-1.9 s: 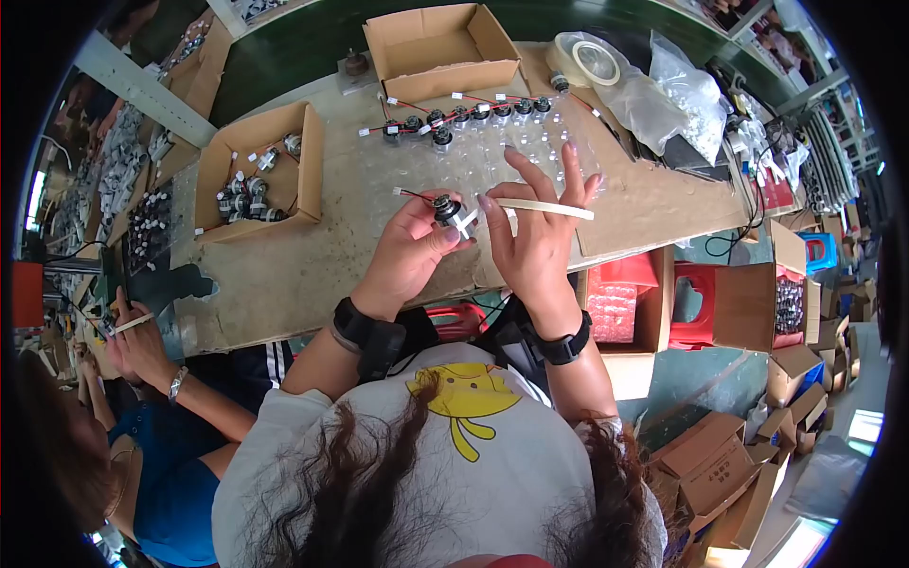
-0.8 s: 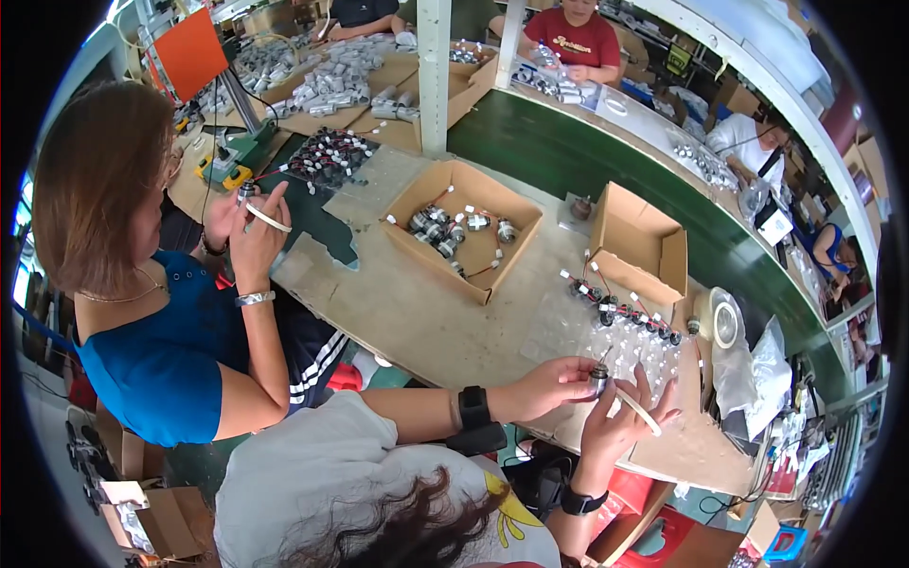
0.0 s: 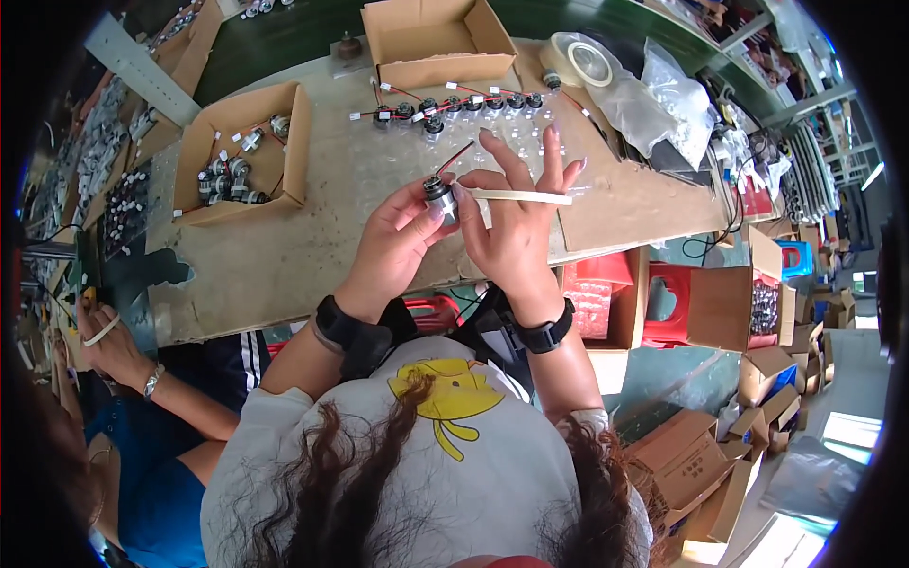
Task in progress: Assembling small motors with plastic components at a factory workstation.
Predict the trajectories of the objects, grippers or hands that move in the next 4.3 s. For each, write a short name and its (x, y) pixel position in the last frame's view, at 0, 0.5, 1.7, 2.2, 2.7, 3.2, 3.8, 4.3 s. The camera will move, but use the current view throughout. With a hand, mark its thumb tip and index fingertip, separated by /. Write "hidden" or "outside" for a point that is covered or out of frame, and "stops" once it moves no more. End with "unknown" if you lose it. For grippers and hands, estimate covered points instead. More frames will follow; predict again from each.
thin roll of cream tape: (523, 197) (537, 192) (528, 195) (530, 177) (536, 179) (542, 182) (534, 220) (539, 209)
left hand: (436, 210)/(446, 175) (431, 209)/(436, 181) (441, 209)/(442, 167) (440, 204)/(440, 172) (447, 211)/(443, 174) (445, 217)/(447, 173) (449, 230)/(450, 186) (452, 218)/(453, 174)

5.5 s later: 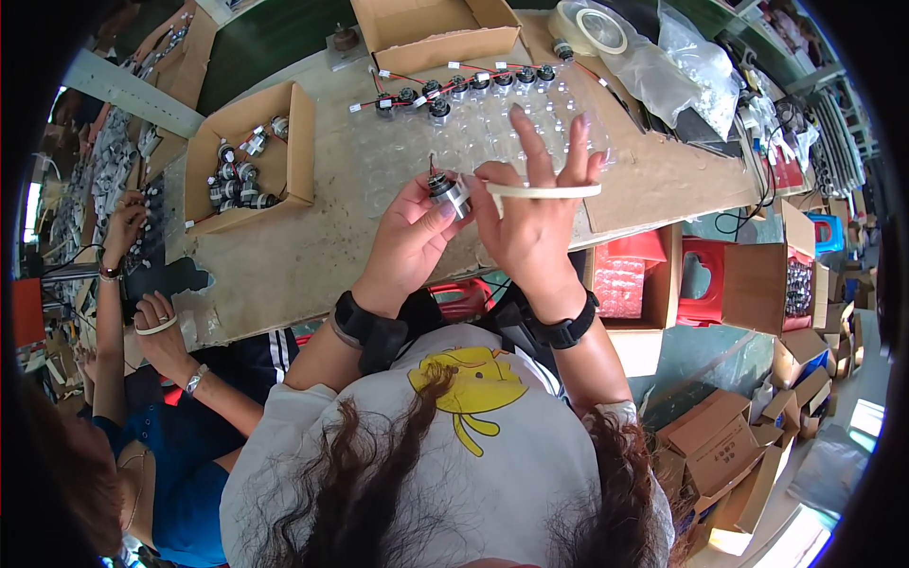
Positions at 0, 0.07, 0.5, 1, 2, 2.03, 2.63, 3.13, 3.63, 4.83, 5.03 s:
small motor with red wire and white connector: (449, 196) (449, 195) (445, 191) (440, 193) (444, 199) (446, 199) (433, 206) (432, 205) (432, 206) (463, 202) (469, 205)
thin roll of cream tape: (544, 190) (550, 179) (534, 217) (550, 187) (539, 198) (536, 199) (538, 199) (531, 209) (529, 212) (553, 219) (549, 211)
left hand: (442, 208)/(449, 172) (442, 205)/(449, 170) (446, 205)/(450, 167) (442, 208)/(439, 168) (433, 207)/(440, 163) (434, 209)/(441, 165) (440, 228)/(443, 182) (440, 227)/(442, 181) (435, 230)/(436, 178) (465, 230)/(462, 171) (469, 229)/(466, 172)
right hand: (477, 179)/(484, 177) (482, 177)/(490, 175) (471, 185)/(478, 176) (487, 189)/(498, 178) (485, 190)/(489, 180) (482, 191)/(486, 182) (484, 217)/(479, 191) (472, 216)/(473, 195) (468, 227)/(469, 208) (497, 228)/(495, 218) (498, 225)/(493, 218)

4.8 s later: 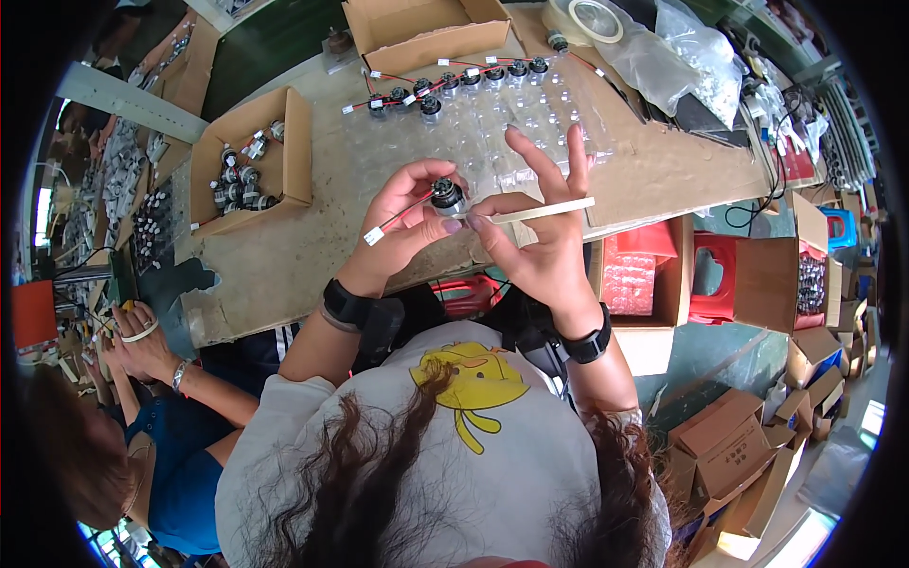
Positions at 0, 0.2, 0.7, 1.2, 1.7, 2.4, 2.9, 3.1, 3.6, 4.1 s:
small motor with red wire and white connector: (449, 197) (454, 201) (445, 193) (311, 171) (263, 167) stops
small motor with red wire and white connector: (430, 108) (430, 108) (430, 108) (430, 108) (430, 108) (441, 85) (481, 172) (490, 169) (461, 166) (459, 169)
thin roll of cream tape: (543, 212) (540, 204) (531, 196) (585, 203) (570, 213) (587, 214) (551, 180) (537, 172) (546, 178) (539, 168)
left hand: (454, 225)/(449, 167) (458, 224)/(454, 167) (450, 217)/(438, 164) (326, 177)/(300, 140) (376, 148)/(367, 123) (426, 88)/(430, 70) (447, 170)/(459, 159) (433, 178)/(454, 147) (454, 183)/(459, 145) (461, 189)/(464, 151)
right hand: (486, 222)/(482, 213) (488, 219)/(481, 212) (478, 209)/(473, 200) (529, 189)/(530, 187) (525, 212)/(523, 207) (531, 208)/(545, 177) (482, 179)/(513, 133) (504, 169)/(517, 133) (503, 178)/(500, 157) (485, 189)/(482, 170)

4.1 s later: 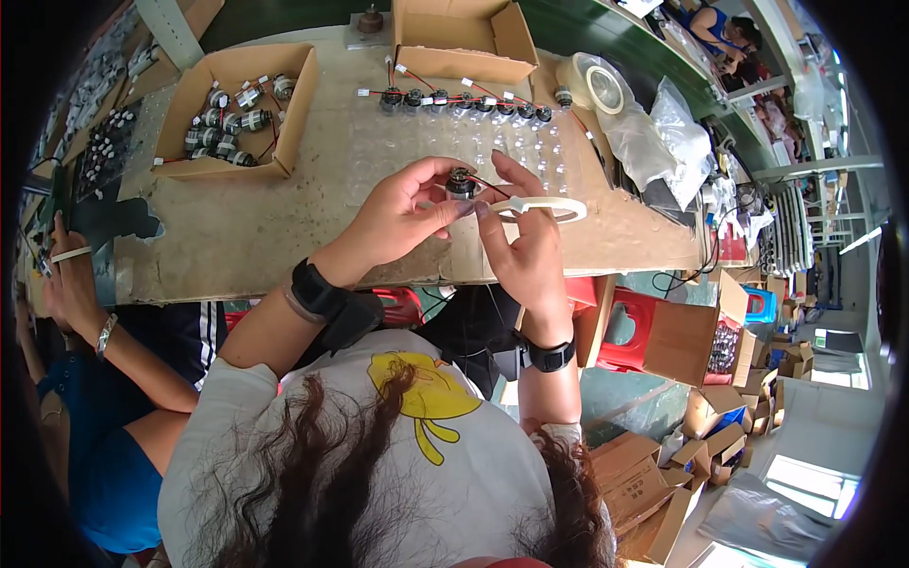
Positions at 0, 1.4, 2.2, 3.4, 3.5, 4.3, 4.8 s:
small motor with red wire and white connector: (460, 187) (444, 186) (444, 196) (434, 198) (437, 205) stops
thin roll of cream tape: (538, 209) (526, 216) (523, 208) (518, 200) (523, 185) (511, 175) (530, 181)
left hand: (460, 207)/(469, 172) (445, 209)/(451, 169) (434, 210)/(455, 175) (431, 209)/(441, 181) (433, 210)/(444, 182) (435, 216)/(440, 184) (435, 222)/(441, 188)
right hand: (484, 213)/(486, 195) (477, 211)/(481, 194) (468, 219)/(472, 208) (464, 198)/(471, 179) (469, 194)/(473, 182) (450, 197)/(456, 181) (472, 192)/(476, 182)

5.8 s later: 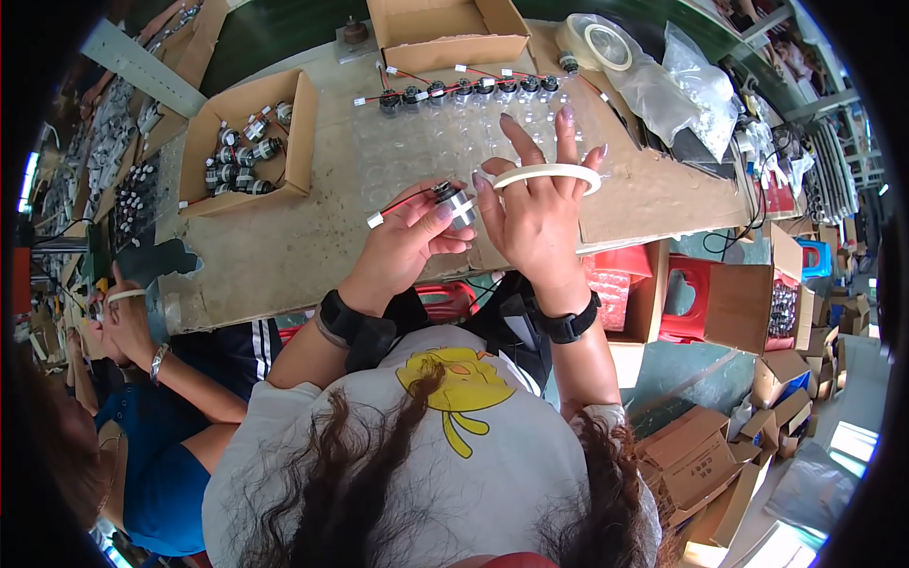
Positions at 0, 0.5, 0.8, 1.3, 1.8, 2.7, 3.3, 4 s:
thin roll of cream tape: (547, 176) (528, 175) (543, 187) (528, 193) (526, 198) (521, 186) (523, 191) (525, 193)
left hand: (444, 209)/(460, 188) (437, 204)/(454, 180) (432, 201)/(453, 178) (434, 200)/(455, 175) (441, 197)/(451, 174) stops
right hand: (485, 179)/(494, 171) (479, 195)/(480, 185) (485, 182)/(494, 174) (471, 187)/(477, 185) (463, 189)/(467, 182) (467, 189)/(477, 178) (469, 191)/(471, 180) (472, 193)/(477, 185)

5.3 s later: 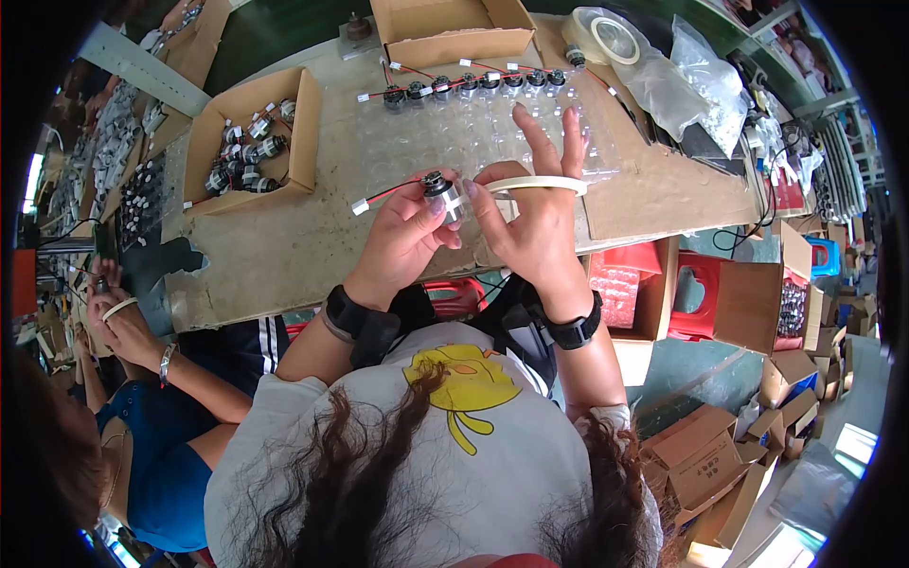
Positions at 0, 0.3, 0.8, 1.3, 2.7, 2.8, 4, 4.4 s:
small motor with red wire and white connector: (443, 196) (443, 187) (448, 192) (443, 188) (439, 181) (438, 181) (440, 187) (428, 179)
thin roll of cream tape: (535, 185) (529, 200) (544, 196) (528, 176) (530, 184) (529, 184) (521, 196) (600, 168)
left hand: (432, 202)/(448, 171) (437, 192)/(451, 164) (440, 201)/(444, 170) (431, 196)/(444, 171) (433, 197)/(440, 161) (433, 197)/(439, 161) (448, 209)/(444, 167) (432, 200)/(436, 157)
right hand: (483, 187)/(488, 181) (473, 187)/(483, 179) (487, 185)/(497, 176) (480, 195)/(483, 184) (474, 191)/(483, 180) (475, 192)/(483, 181) (472, 209)/(470, 194) (540, 158)/(543, 147)

